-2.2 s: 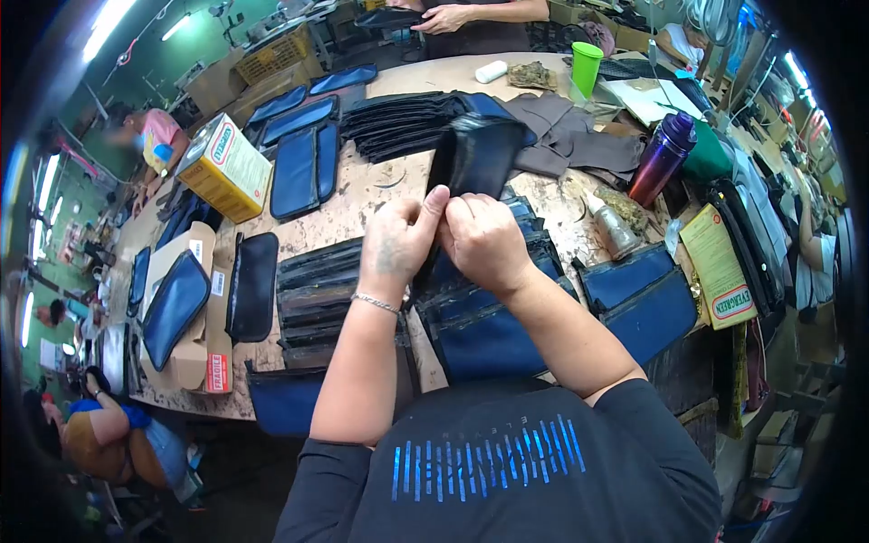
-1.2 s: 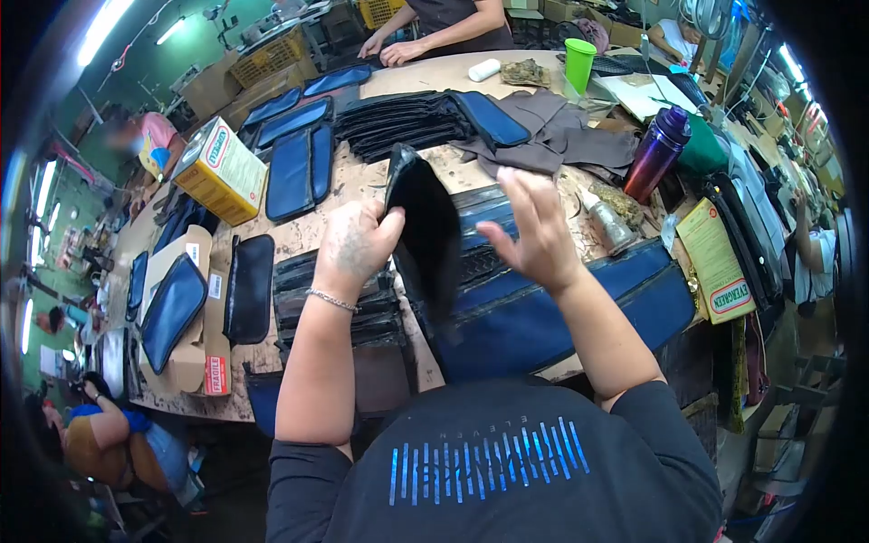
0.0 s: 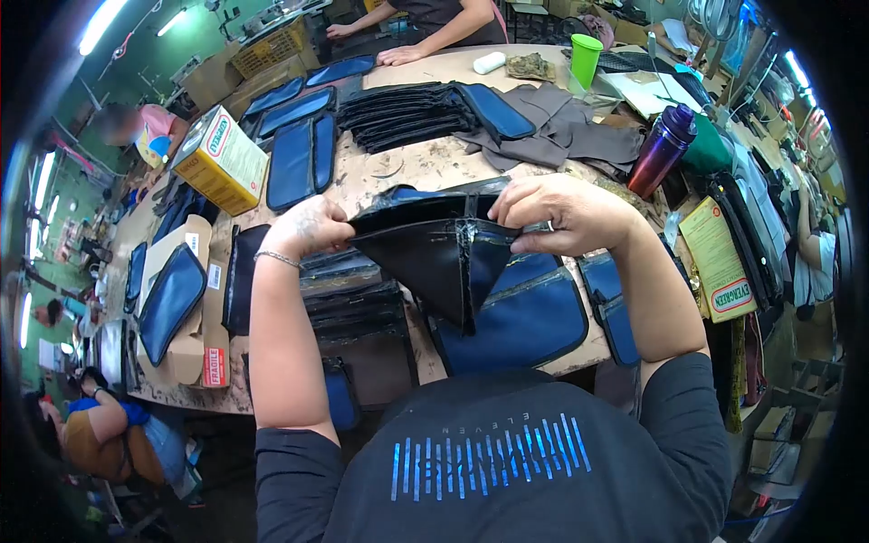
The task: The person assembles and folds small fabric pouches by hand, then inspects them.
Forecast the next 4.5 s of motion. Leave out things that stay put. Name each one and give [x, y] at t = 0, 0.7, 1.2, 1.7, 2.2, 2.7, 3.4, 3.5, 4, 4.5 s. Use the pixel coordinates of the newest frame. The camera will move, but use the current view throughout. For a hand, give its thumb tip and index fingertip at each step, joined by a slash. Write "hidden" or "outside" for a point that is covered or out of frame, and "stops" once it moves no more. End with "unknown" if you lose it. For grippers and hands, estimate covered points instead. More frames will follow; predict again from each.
black and blue zipper pouch: [441, 251] [525, 287] [485, 290] [477, 318] [458, 321] [446, 321] [442, 323] [431, 324] [446, 325] [469, 337]
left hand: [344, 236]/[341, 241] [504, 313]/[507, 266] [464, 320]/[471, 297] [451, 339]/[453, 319] [437, 376]/[466, 328] [429, 375]/[456, 333] [399, 371]/[437, 329] [395, 368]/[435, 328] [410, 366]/[442, 330] [449, 366]/[436, 349]
right hand: [520, 253]/[514, 231] [547, 255]/[523, 236] [535, 323]/[522, 282] [540, 362]/[503, 289] [504, 344]/[471, 232] [478, 321]/[463, 237] [547, 256]/[585, 227] [596, 232]/[615, 219] [539, 301]/[530, 237] [494, 345]/[487, 312]

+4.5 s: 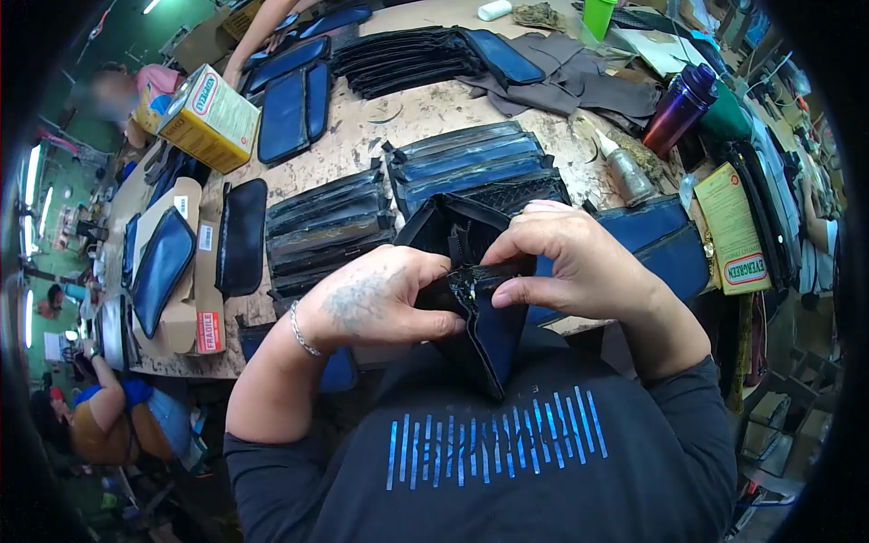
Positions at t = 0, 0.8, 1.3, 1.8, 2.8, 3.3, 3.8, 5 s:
black and blue zipper pouch: [475, 292] [494, 295] [496, 292] [494, 292] [491, 294] [485, 283] [483, 290] [482, 270]
left hand: [452, 325]/[437, 305] [481, 315]/[479, 304] [498, 298]/[499, 306] [491, 298]/[499, 286] [476, 304]/[495, 301] [497, 334]/[470, 328] [468, 299]/[482, 301] [455, 371]/[480, 349]
right hand: [504, 302]/[496, 262] [537, 339]/[503, 290] [551, 342]/[521, 299] [540, 317]/[523, 287] [549, 335]/[524, 298] [555, 349]/[541, 335] [528, 299]/[519, 279] [644, 138]/[639, 135]

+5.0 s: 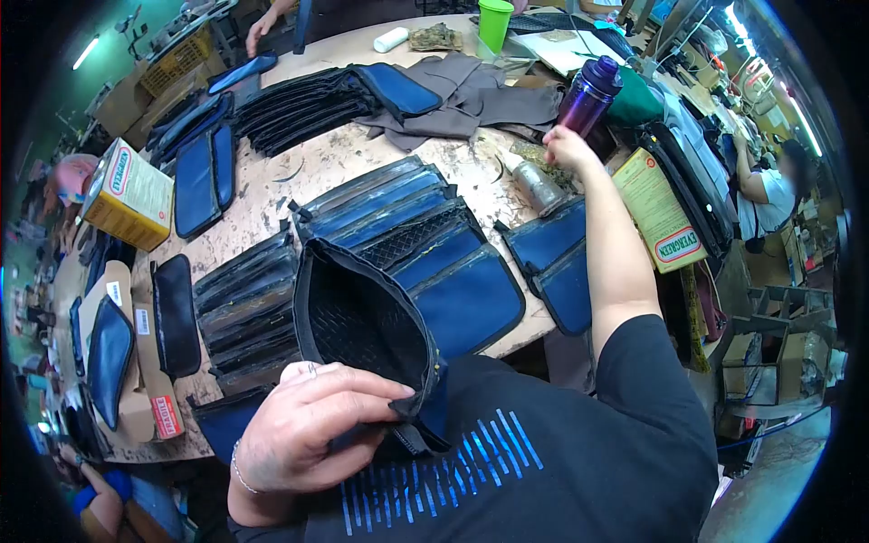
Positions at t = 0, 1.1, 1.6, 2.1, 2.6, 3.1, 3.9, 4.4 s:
black and blue zipper pouch: [380, 339] [390, 359] [381, 358] [379, 366] [379, 360] [393, 359] [390, 354] [375, 376]
left hand: [378, 435]/[392, 416] [399, 394]/[390, 358] [359, 373]/[370, 354] [351, 383]/[344, 379] [405, 417]/[402, 372] [404, 422]/[422, 419] [357, 360]/[360, 298] [343, 346]/[350, 334]
right hand: [549, 144]/[544, 141] [431, 359]/[420, 348] [428, 370]/[414, 351] [419, 314]/[411, 314] [447, 406]/[414, 388] [461, 405]/[464, 401] [419, 329]/[400, 315] [405, 342]/[380, 343]

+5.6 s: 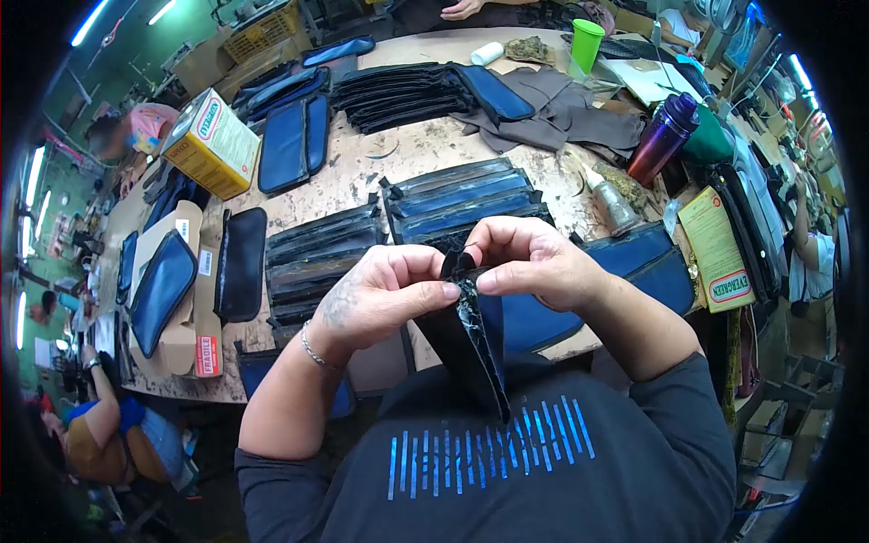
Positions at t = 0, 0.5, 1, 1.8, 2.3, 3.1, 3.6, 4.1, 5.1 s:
black and blue zipper pouch: [467, 326] [481, 339] [472, 334] [464, 320] [459, 345] [463, 339] [458, 325] [443, 312] [468, 320]
left hand: [459, 292]/[459, 297] [451, 299]/[461, 281] [451, 297]/[463, 283] [448, 286]/[446, 264] [443, 336]/[435, 331] [459, 343]/[461, 341] [474, 388]/[471, 371] [414, 272]/[412, 273] [446, 301]/[442, 313]
right hand: [480, 285]/[472, 267] [491, 296]/[482, 279] [495, 291]/[486, 274] [481, 271]/[476, 259] [494, 337]/[476, 331] [500, 342]/[486, 346] [524, 388]/[502, 322] [478, 295]/[467, 257] [490, 309]/[483, 300]

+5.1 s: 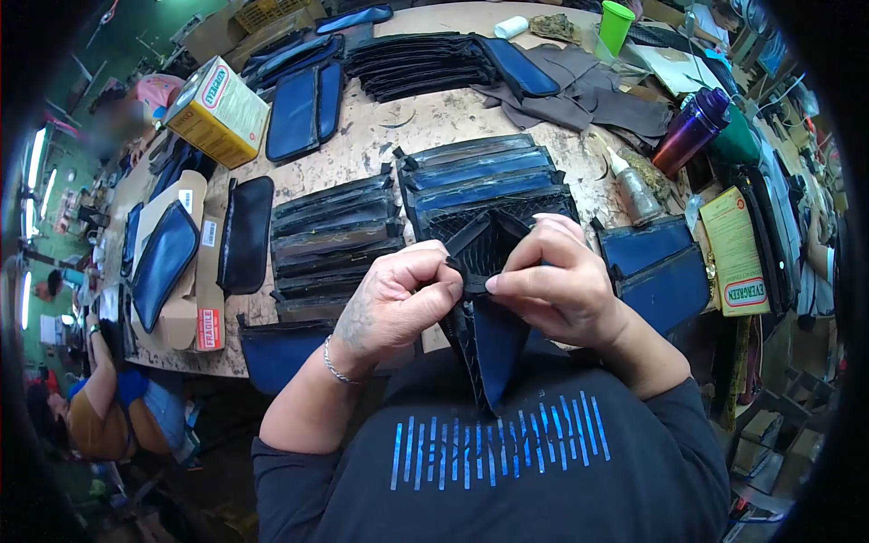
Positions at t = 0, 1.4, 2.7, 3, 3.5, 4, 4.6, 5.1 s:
black and blue zipper pouch: [485, 310] [506, 287] [507, 226] [472, 281] [486, 309] [463, 301] [471, 299] [471, 300]
left hand: [462, 287]/[457, 300] [511, 259]/[489, 262] [436, 323]/[417, 262] [447, 407]/[489, 299] [462, 386]/[477, 296] [335, 309]/[366, 276] [472, 256]/[473, 262] [474, 258]/[475, 255]
right hand: [509, 298]/[503, 289] [557, 231]/[551, 233] [570, 195]/[561, 176] [489, 180]/[464, 173] [540, 237]/[496, 208] [524, 259]/[509, 233] [511, 242]/[508, 242] [506, 239]/[510, 245]

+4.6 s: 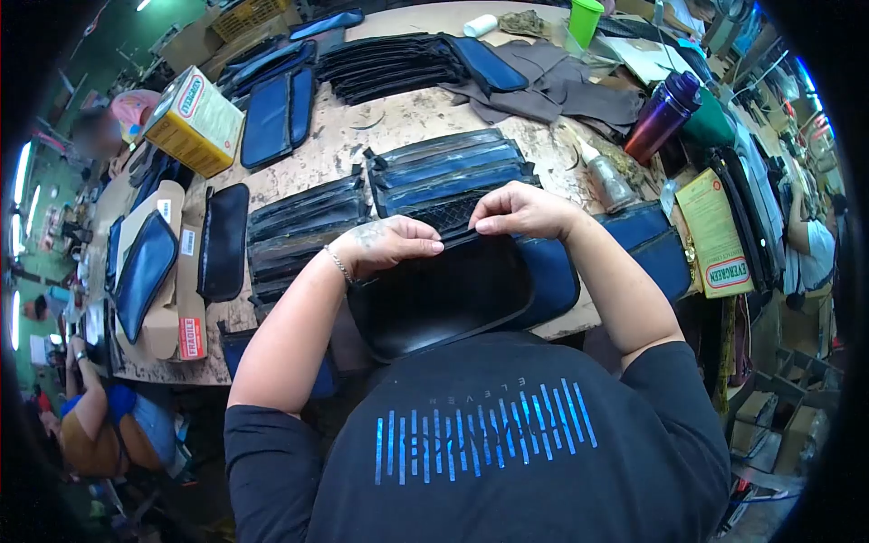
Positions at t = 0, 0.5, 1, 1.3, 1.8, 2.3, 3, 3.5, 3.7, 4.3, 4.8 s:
left hand: [442, 249]/[444, 255] [444, 251]/[446, 248] [443, 236]/[446, 239] [448, 242]/[446, 244] [464, 247]/[458, 251] [466, 244]/[457, 247] [464, 238]/[449, 244] [461, 238]/[453, 248] [437, 247]/[434, 254] stops
right hand: [479, 232]/[477, 234] [476, 231]/[480, 237] [472, 223]/[478, 229] [476, 230]/[481, 237] [484, 238]/[484, 235] [469, 237]/[471, 236] [475, 226]/[494, 233] [478, 228]/[484, 222] [484, 229]/[487, 225] [459, 241]/[466, 236] [444, 249]/[452, 239]

